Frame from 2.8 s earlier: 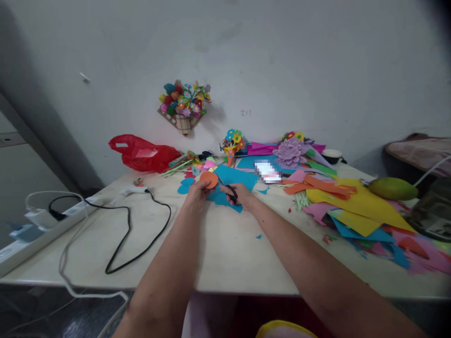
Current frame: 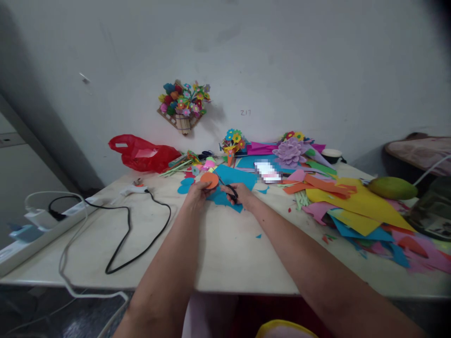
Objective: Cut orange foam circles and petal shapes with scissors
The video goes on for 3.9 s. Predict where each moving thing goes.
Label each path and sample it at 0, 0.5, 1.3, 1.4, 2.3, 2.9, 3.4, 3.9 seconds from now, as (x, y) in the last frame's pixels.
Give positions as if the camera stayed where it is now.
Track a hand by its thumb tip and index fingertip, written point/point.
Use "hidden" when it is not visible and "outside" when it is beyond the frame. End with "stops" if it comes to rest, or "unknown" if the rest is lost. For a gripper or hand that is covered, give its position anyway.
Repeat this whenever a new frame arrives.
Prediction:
black-handled scissors: (228, 190) (228, 190) (226, 189) (226, 189) (237, 180) (234, 183) (232, 183) (230, 186)
orange foam circle: (209, 180) (209, 180) (208, 180) (208, 180) (200, 174) (178, 177) (177, 176) (204, 189)
blue foam circle: hidden hidden hidden hidden (202, 181) (180, 181) (178, 186) (177, 192)
left hand: (212, 182)/(210, 176) (212, 182)/(209, 176) (211, 182)/(209, 175) (211, 182)/(208, 176) (206, 174)/(203, 178) (177, 176)/(177, 174) (177, 177)/(180, 176) (202, 186)/(199, 188)
right hand: (217, 187)/(224, 193) (215, 188)/(227, 193) (215, 190)/(226, 195) (215, 191)/(226, 195) (229, 183)/(232, 184) (227, 187)/(233, 186) (229, 190)/(233, 183) (228, 194)/(232, 187)

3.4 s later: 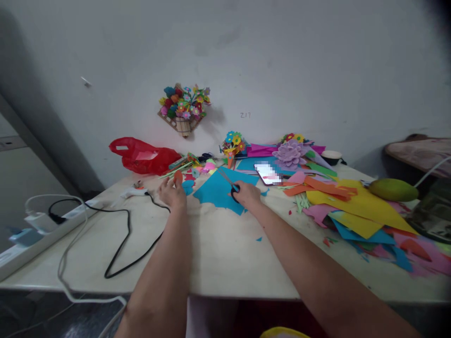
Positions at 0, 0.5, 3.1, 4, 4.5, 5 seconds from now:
orange foam circle: (178, 178) (204, 191) (218, 183) (223, 184) (223, 185) (215, 184)
large blue foam sheet: (223, 189) (223, 189) (220, 172) (218, 172) (218, 172) (211, 172)
left hand: (177, 180)/(180, 178) (202, 189)/(200, 190) (216, 184)/(215, 181) (224, 185)/(220, 182) (224, 184)/(219, 181) (216, 184)/(208, 182)

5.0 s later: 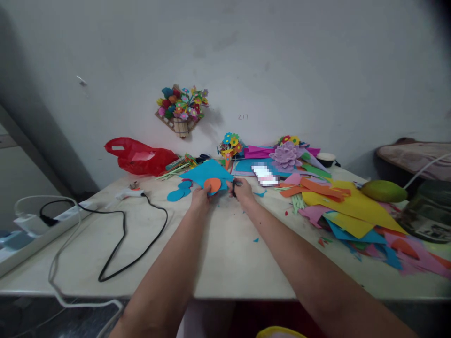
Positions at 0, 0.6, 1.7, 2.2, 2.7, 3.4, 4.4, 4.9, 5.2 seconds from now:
black-handled scissors: hidden (241, 192) (231, 191) (231, 190) (232, 190) (232, 190) (230, 191) (234, 193) (236, 193)

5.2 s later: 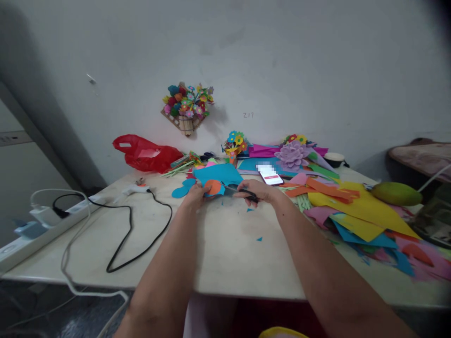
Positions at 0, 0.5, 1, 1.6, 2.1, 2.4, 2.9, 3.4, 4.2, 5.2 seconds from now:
large blue foam sheet: (220, 176) (220, 176) (228, 179) (230, 179) (232, 180) (232, 181) (230, 182) stops
right hand: (229, 197)/(236, 194) (232, 198)/(227, 192) (232, 188)/(238, 197) (230, 190)/(237, 197) (230, 190)/(236, 198) (233, 191)/(236, 198) (235, 198)/(240, 200) (231, 202)/(239, 204) (229, 203)/(234, 201) (227, 198)/(237, 198)

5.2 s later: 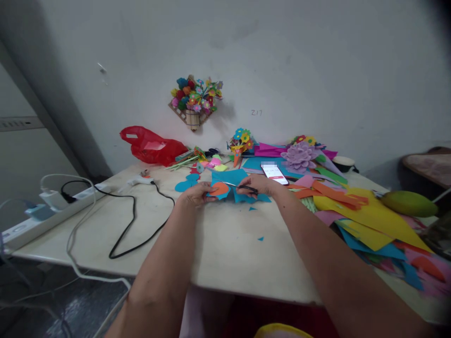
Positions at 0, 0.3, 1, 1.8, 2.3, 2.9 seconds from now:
black-handled scissors: (240, 188) (241, 188) (239, 187) (236, 177) (240, 178) (242, 179)
large blue foam sheet: (233, 179) (233, 180) (234, 180) (244, 195) stops
small blue foam piece: hidden hidden (224, 202) (224, 193) (233, 192) (235, 191)
left hand: (221, 191)/(216, 187) (223, 194)/(217, 191) (225, 193)/(223, 191) (221, 182)/(216, 181) (230, 182)/(225, 182) (232, 181)/(225, 181)
right hand: (230, 196)/(240, 196) (232, 197)/(242, 195) (231, 196)/(239, 195) (227, 177)/(235, 182) (231, 181)/(235, 175) (232, 181)/(237, 174)

